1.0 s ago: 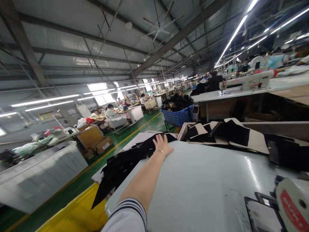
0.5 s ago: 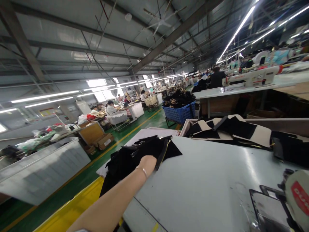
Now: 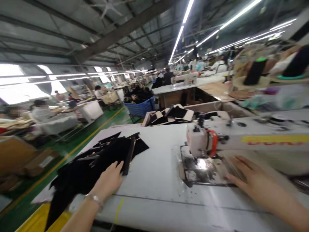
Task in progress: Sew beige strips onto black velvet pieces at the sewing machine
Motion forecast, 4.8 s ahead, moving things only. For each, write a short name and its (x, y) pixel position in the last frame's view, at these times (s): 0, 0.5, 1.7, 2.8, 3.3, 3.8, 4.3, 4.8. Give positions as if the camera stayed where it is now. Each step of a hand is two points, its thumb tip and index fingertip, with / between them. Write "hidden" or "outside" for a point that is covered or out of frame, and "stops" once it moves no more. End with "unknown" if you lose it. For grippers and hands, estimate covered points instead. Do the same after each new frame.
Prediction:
black velvet piece with zipper: (113, 155) (113, 155) (113, 155) (113, 157) (105, 153) (187, 220) (194, 220) (191, 216)
beige rounded strip: (229, 168) (241, 163) (218, 220) (214, 209) (212, 204) (223, 219) (234, 227) (231, 224)
left hand: (120, 173)/(125, 161) (168, 193)/(174, 182) (203, 189)/(206, 178) (141, 158)/(141, 154) (120, 157)/(127, 148) (188, 180)/(183, 172) (196, 168)/(195, 166) (194, 166)/(193, 164)
right hand: (234, 178)/(234, 163) (246, 174)/(245, 160) outside/(242, 217) unknown

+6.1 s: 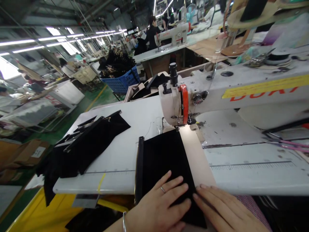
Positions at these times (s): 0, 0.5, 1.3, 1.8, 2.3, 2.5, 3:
black velvet piece with zipper: (164, 166) (163, 163) (160, 141) (158, 131) (155, 118) (154, 115) (154, 113)
beige rounded strip: (199, 168) (198, 166) (190, 145) (188, 137) (186, 131) stops
left hand: (184, 226)/(190, 205) (186, 181)/(190, 160) (180, 178)/(187, 173) (179, 158)/(185, 155) (175, 142)/(179, 140) (174, 136)/(178, 135) (172, 134)/(177, 133)

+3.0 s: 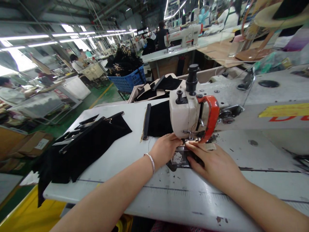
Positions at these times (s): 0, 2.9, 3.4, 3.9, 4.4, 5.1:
small stack of beige strips: hidden hidden hidden outside (285, 152) (255, 148)

